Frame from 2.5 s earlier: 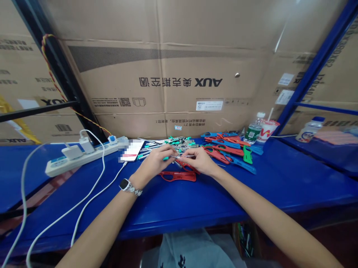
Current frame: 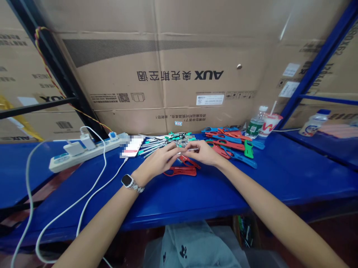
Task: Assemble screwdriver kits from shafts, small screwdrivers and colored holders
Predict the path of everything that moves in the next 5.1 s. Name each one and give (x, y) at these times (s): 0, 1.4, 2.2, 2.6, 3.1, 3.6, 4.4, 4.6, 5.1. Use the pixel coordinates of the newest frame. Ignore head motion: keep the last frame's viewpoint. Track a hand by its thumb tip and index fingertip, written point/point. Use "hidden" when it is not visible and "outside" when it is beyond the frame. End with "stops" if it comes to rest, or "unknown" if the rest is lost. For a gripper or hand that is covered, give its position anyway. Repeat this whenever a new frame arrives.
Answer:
small metal part with wire: (181, 153) (174, 165) (176, 166) (176, 167) (179, 167) (180, 164) (184, 166) (185, 163) (182, 163)
left hand: (179, 156)/(187, 151) (166, 169)/(165, 168) (174, 173)/(173, 175) (175, 173)/(172, 176) (175, 173)/(169, 176) (179, 172)/(179, 174) (180, 171)/(177, 175) (180, 170)/(178, 170) (180, 164)/(179, 163)
right hand: (181, 153)/(184, 154) (186, 166)/(181, 165) (184, 169)/(182, 169) (181, 171)/(181, 172) (184, 175)/(177, 170) (187, 170)/(178, 169) (188, 170)/(187, 168) (186, 166)/(184, 164) (185, 166)/(183, 165)

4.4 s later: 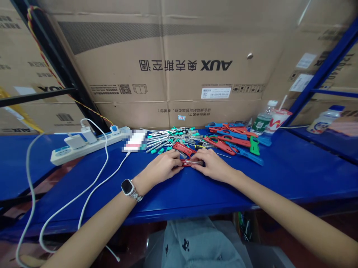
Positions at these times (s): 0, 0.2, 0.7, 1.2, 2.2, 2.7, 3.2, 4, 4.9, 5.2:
left hand: (183, 166)/(180, 170) (184, 165)/(182, 166) (184, 160)/(182, 158) (182, 166)/(182, 162) (182, 168)/(183, 162) (182, 168)/(184, 161) (182, 166)/(186, 163) (184, 166)/(187, 162) (187, 168)/(185, 156) (175, 164)/(177, 163)
right hand: (192, 166)/(190, 163) (190, 162)/(187, 160) (189, 162)/(186, 160) (189, 163)/(186, 161) (190, 162)/(185, 160) (189, 165)/(184, 159) (191, 170)/(185, 154) (196, 161)/(185, 154) (187, 166)/(183, 156) (187, 173)/(184, 159)

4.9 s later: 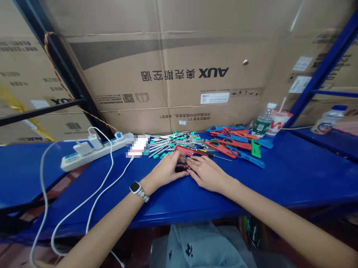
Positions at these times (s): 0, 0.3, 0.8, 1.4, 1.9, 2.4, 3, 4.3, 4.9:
left hand: (188, 172)/(186, 160) (176, 169)/(178, 167) (176, 169)/(180, 169) (174, 168)/(178, 169) (177, 167)/(179, 170) (177, 167)/(179, 170) (176, 167)/(177, 171) (174, 167)/(178, 168) (171, 171)/(176, 173)
right hand: (188, 170)/(184, 160) (189, 177)/(185, 163) (190, 179)/(185, 163) (189, 178)/(185, 165) (185, 166)/(183, 165) (183, 168)/(183, 168) stops

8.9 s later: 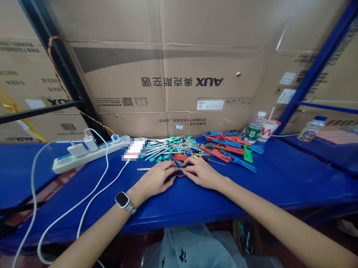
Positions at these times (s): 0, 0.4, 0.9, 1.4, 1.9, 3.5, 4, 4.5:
left hand: (174, 176)/(180, 172) (175, 176)/(181, 172) (176, 173)/(178, 173) (176, 170)/(179, 171) (178, 169)/(179, 170) unknown

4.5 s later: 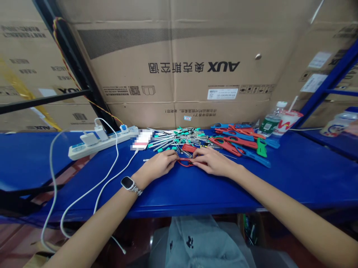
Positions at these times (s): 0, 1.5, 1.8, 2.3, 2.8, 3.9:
red open holder shell: (187, 162) (188, 162) (189, 163) (196, 162) stops
red holder cover: (189, 149) (189, 149) (189, 149) (190, 147) (196, 139) hidden
silver metal shaft: hidden (171, 160) (173, 160) (183, 159) stops
left hand: (176, 161)/(181, 161) (172, 160)/(177, 161) (175, 164)/(180, 156) (180, 147)/(184, 148) (189, 151)/(188, 142) (180, 148)/(181, 149)
right hand: (194, 164)/(190, 165) (193, 162)/(192, 168) (194, 158)/(190, 161) (192, 153)/(191, 147) (193, 136)/(193, 120) (189, 147)/(194, 148)

